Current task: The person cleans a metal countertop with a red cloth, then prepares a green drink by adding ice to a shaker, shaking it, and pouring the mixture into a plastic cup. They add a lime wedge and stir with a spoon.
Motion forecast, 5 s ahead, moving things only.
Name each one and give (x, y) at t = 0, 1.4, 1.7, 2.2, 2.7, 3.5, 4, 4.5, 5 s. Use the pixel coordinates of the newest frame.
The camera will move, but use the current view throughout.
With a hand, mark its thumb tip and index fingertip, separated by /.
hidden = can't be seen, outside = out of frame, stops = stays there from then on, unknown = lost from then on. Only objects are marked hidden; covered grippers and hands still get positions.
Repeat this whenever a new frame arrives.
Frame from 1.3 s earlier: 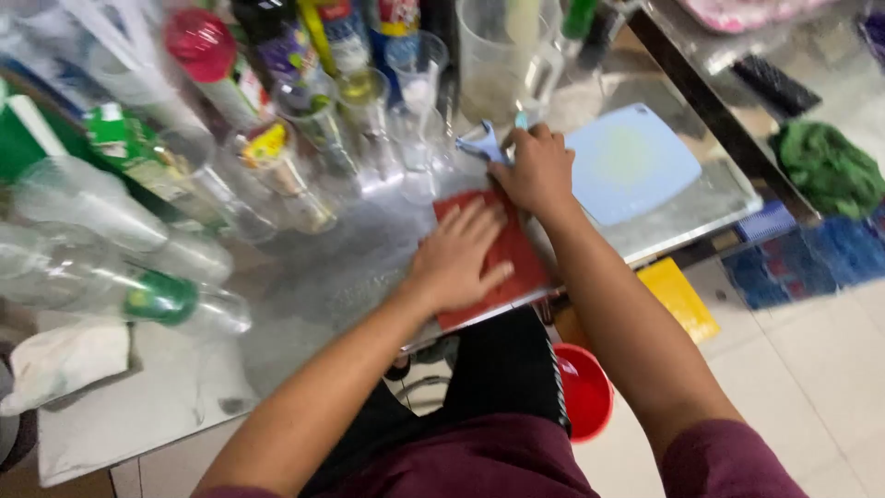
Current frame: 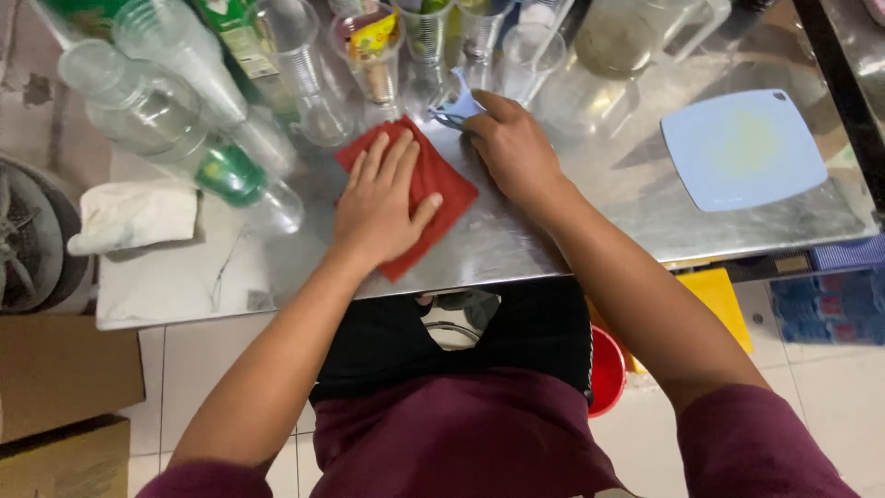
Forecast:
red cloth: (412, 194) (640, 207) (648, 196) (743, 158) (808, 245) (701, 264) (696, 266) (634, 256) (464, 255)
light blue cutting board: (743, 149) (754, 154) (838, 244) (808, 424) (843, 478) (610, 399) (612, 396) (704, 438) (842, 300)
light blue peeler: (460, 102) (466, 125) stops
teal knife: (451, 116) (519, 149) stops
left hand: (437, 195)/(415, 143) (679, 220)/(672, 159) (689, 210)/(675, 138) (788, 193)/(792, 112) (800, 276)/(881, 240) (702, 267)/(715, 238) (707, 270)/(712, 240) (616, 303)/(652, 236) (471, 281)/(451, 210)
right hand: (480, 137)/(467, 124) (833, 136)/(831, 168) outside (865, 491)/(842, 480) outside (602, 426)/(595, 423) (602, 424)/(597, 420) (712, 483)/(710, 481) (871, 377)/outside

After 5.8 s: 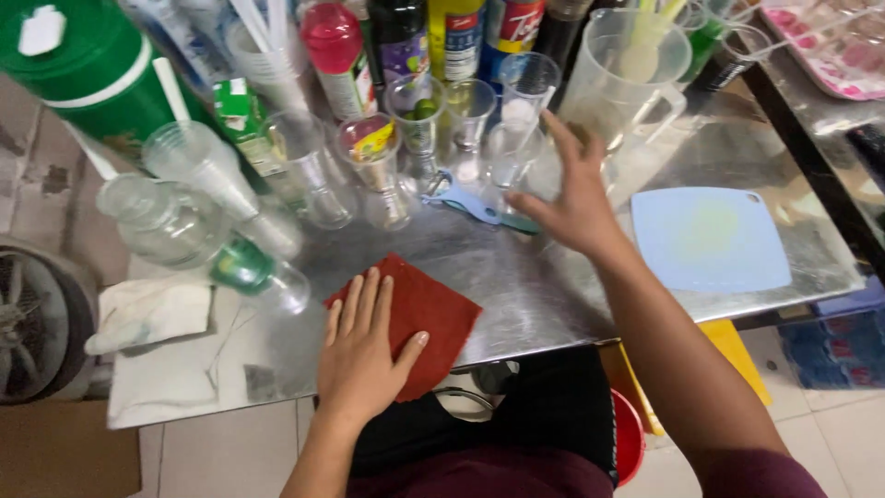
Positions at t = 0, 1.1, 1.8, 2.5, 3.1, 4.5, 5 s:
red cloth: (407, 324) (424, 310) (449, 272) (544, 204) (535, 257) (577, 293) (615, 296)
light blue peeler: (462, 198) (462, 198) (548, 258) (654, 314) (655, 289) (406, 238) (406, 238)
teal knife: (509, 220) (509, 220) (576, 284) (651, 356) (640, 344) (429, 249) (429, 249)
clear plastic cup with white spoon: (514, 155) (627, 183) stops
left hand: (424, 333)/(386, 278) (453, 327)/(406, 265) (471, 290)/(434, 220) (563, 215)/(565, 170) (538, 245)/(552, 220) (591, 323)/(578, 312) (627, 332)/(627, 307)
right hand: (517, 193)/(551, 115) (528, 224)/(542, 186) (560, 283)/(568, 263) (651, 348)/(665, 341) (641, 320)/(668, 314) (569, 271)/(572, 234) (726, 441)/(733, 430)

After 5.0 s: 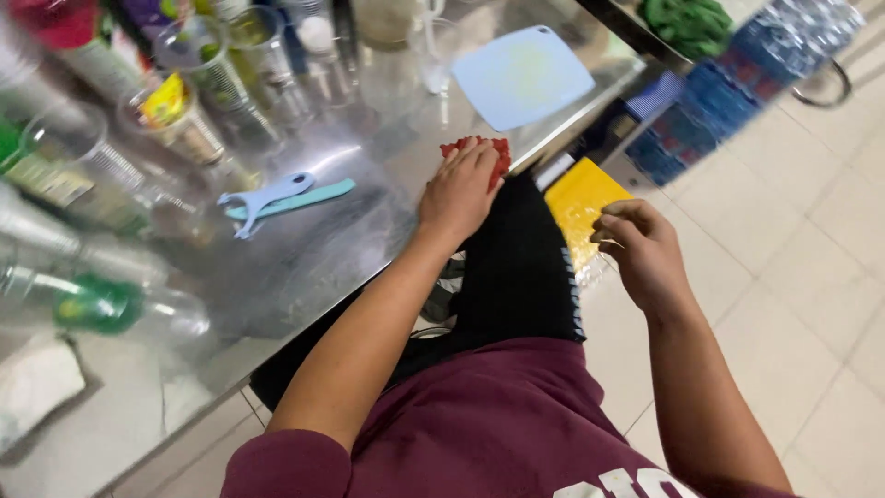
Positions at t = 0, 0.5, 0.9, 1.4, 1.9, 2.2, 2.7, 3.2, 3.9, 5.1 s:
red cloth: (481, 158) (584, 210) (582, 256) (581, 264) (559, 280) (556, 282) (587, 267) (585, 301) (533, 283) (537, 294)
left hand: (504, 182)/(495, 162) (587, 181)/(606, 179) (573, 224)/(602, 239) (552, 278)/(534, 281) (556, 308)/(546, 284) (554, 309)/(548, 292) (584, 303)/(593, 282) (573, 270)/(571, 269) (542, 287)/(544, 268) (505, 297)/(507, 281)
right hand: (603, 217)/(606, 209) (652, 270)/(657, 258) (603, 263)/(605, 264) (580, 268)/(582, 274) (569, 282)/(569, 283) (558, 285)/(561, 287) (597, 277)/(597, 286) (617, 301)/(624, 311) (569, 279)/(535, 284) (561, 289)/(561, 299)

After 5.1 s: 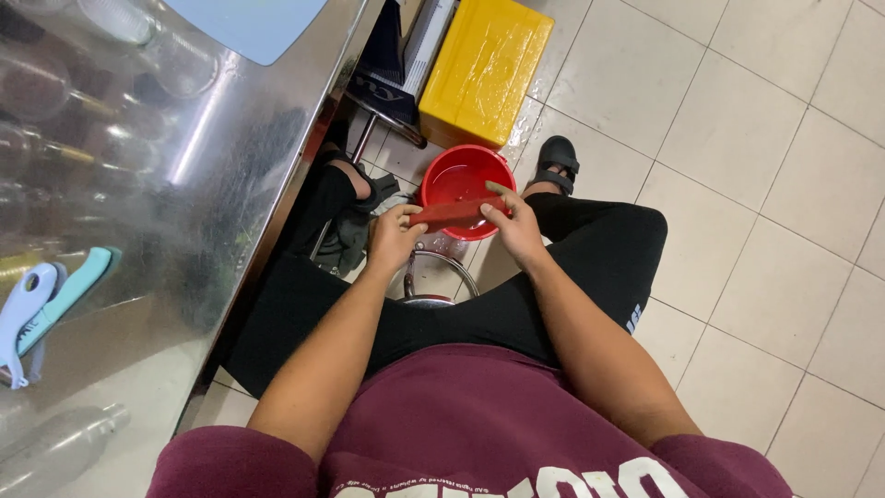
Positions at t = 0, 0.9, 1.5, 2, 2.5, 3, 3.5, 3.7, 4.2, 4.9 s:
red cloth: (455, 214) (454, 220) (448, 241) (450, 228) (413, 226) (426, 247) (315, 411) outside outside outside
left hand: (424, 228)/(421, 208) (421, 207)/(409, 197) (427, 260)/(422, 231) (433, 233)/(428, 228) (411, 203)/(408, 207) (420, 247)/(399, 219) (291, 427)/(288, 411) outside outside outside
right hand: (475, 205)/(481, 213) (471, 218)/(474, 189) (471, 254)/(468, 225) (474, 215)/(472, 199) (403, 271)/(401, 242) (427, 235)/(434, 209) (297, 371)/(266, 366) outside/(218, 484) outside (282, 184)/(275, 173)

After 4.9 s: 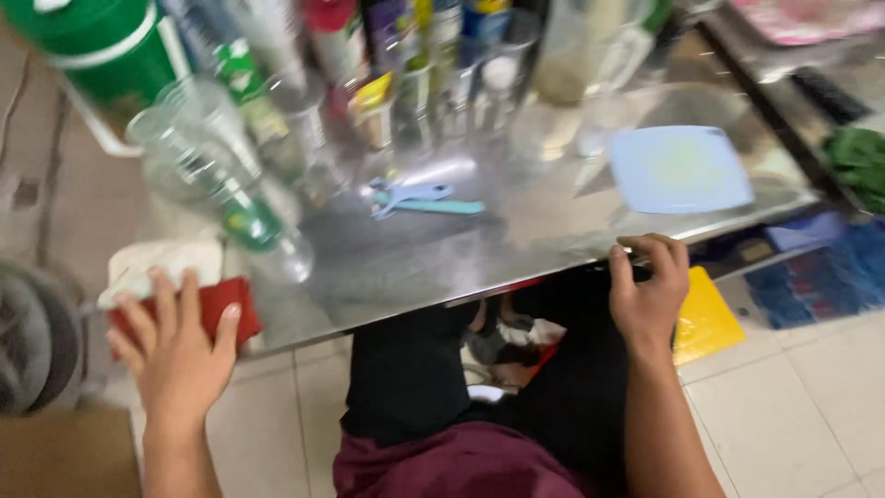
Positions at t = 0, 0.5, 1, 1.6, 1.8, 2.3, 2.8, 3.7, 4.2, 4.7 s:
clear plastic cup with white spoon: (599, 125) (599, 125) (599, 109) (477, 116) (454, 125) (459, 116) stops
clear shaker body with green drink: (221, 196) (221, 196) (221, 196) (221, 196) (221, 196) (224, 174) (261, 176) (452, 211) (460, 216) (468, 215)
clear domed shaker strainer lid: (174, 152) (174, 152) (174, 152) (174, 152) (174, 152) (186, 144) (144, 167) (369, 204) (400, 234) (410, 229)
small clear shaker cap: (152, 130) (152, 130) (152, 130) (152, 130) (152, 130) (163, 135) (94, 164) (338, 201) (378, 244) (386, 241)
left hand: (235, 312)/(186, 273) (435, 286)/(431, 230) (462, 208)/(465, 160) (407, 133)/(399, 103) (413, 136)/(410, 107) (270, 151)/(155, 108) (179, 143)/(82, 146) (373, 195)/(320, 178) (427, 225)/(387, 189) (434, 237)/(384, 202)
right hand: (619, 248)/(623, 242) (660, 250)/(671, 235) (574, 126)/(615, 68) (466, 146)/(482, 76) (453, 153)/(461, 81) (455, 150)/(477, 68) (478, 118)/(506, 57) (494, 213)/(500, 157) (502, 192)/(496, 180) (496, 183)/(516, 155)

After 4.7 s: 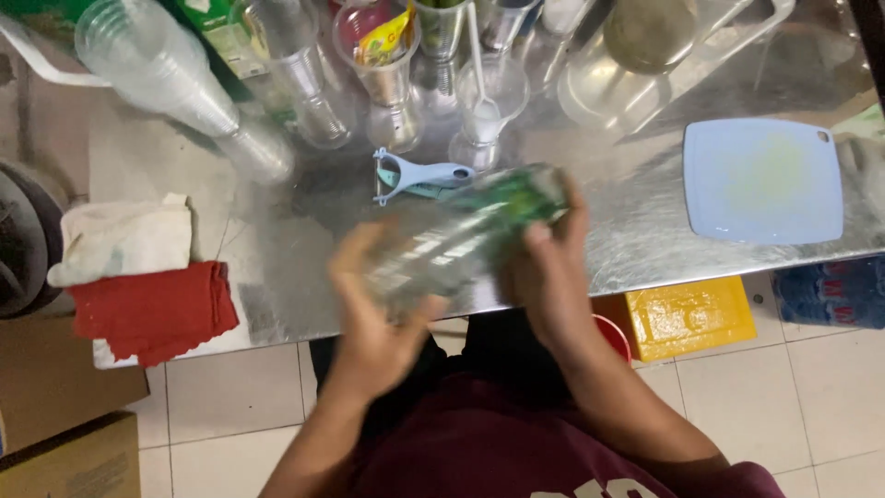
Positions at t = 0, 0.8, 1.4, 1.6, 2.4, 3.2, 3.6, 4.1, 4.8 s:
clear shaker body with green drink: (484, 225) (595, 290) (636, 368) (613, 355) (638, 354) (643, 439) (669, 398) (630, 343) (634, 329)
clear domed shaker strainer lid: (408, 266) (641, 272) (676, 352) (639, 348) (666, 367) (764, 446) (768, 379) (753, 187) (716, 186)
small clear shaker cap: (376, 281) (683, 258) (828, 375) (808, 280) (628, 219) stops
left hand: (434, 297)/(377, 234) (624, 358)/(597, 226) (660, 451)/(701, 356) (643, 416)/(665, 328) (633, 398)/(650, 313) (639, 473)/(716, 442) (661, 441)/(721, 392) (660, 391)/(676, 326) (683, 371)/(701, 312)
right hand: (526, 227)/(558, 169) (643, 367)/(749, 223) (816, 382)/(804, 332) (826, 297)/(793, 248) (622, 352)/(715, 345) (753, 472)/(780, 396) (786, 384)/(812, 344) (762, 189)/(823, 159) (629, 361)/(634, 375)

